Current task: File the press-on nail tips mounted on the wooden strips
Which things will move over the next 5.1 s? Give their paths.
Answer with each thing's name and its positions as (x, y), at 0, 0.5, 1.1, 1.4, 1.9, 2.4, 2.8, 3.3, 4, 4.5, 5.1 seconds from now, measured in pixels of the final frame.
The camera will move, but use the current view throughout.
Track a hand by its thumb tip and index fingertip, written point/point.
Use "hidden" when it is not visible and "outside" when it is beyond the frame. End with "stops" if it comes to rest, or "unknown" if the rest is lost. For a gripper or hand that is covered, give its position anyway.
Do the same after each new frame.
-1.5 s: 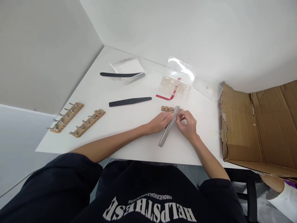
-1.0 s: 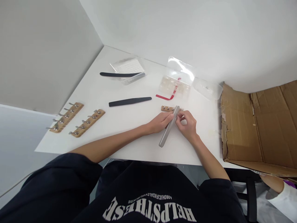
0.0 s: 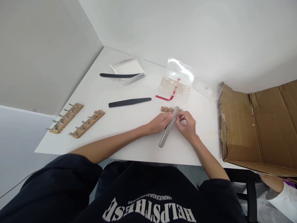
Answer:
left hand: (174, 114)/(176, 121) (173, 113)/(173, 122) (173, 113)/(171, 123) (173, 113)/(171, 122) (172, 112)/(170, 122) (172, 112)/(170, 122) (172, 112)/(170, 122) (172, 112)/(169, 122) (172, 112)/(170, 122) stops

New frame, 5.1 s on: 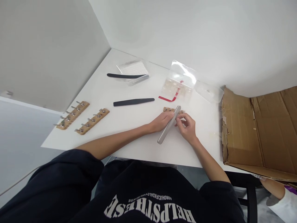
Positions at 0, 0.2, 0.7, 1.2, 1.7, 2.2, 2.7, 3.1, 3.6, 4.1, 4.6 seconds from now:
left hand: (175, 112)/(174, 123) (176, 114)/(175, 123) (177, 115)/(181, 120) (177, 116)/(178, 123) (176, 116)/(178, 124) (176, 116)/(176, 124) stops
right hand: (177, 119)/(177, 121) (177, 119)/(178, 119) (179, 118)/(180, 116) (178, 120)/(180, 124) (178, 121)/(179, 125) (177, 122)/(178, 127) (178, 120)/(180, 125) (178, 121)/(178, 126) stops

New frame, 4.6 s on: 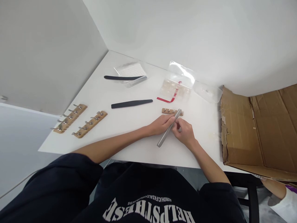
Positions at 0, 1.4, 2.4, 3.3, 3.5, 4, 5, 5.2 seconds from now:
grey nail file: (169, 128) (169, 127) (157, 108) (155, 107) (154, 108) (162, 121) (157, 125) (158, 124)
left hand: (176, 117)/(174, 125) (175, 117)/(171, 125) (160, 92)/(161, 104) (156, 93)/(159, 104) (157, 93)/(158, 104) (168, 107)/(166, 120) (169, 110)/(163, 123) (169, 110)/(162, 123)
right hand: (176, 124)/(176, 128) (172, 125)/(174, 127) (161, 135)/(160, 133) (156, 138)/(156, 139) (162, 129)/(165, 130) (175, 115)/(175, 116) (170, 123)/(165, 122) (168, 124)/(164, 124)

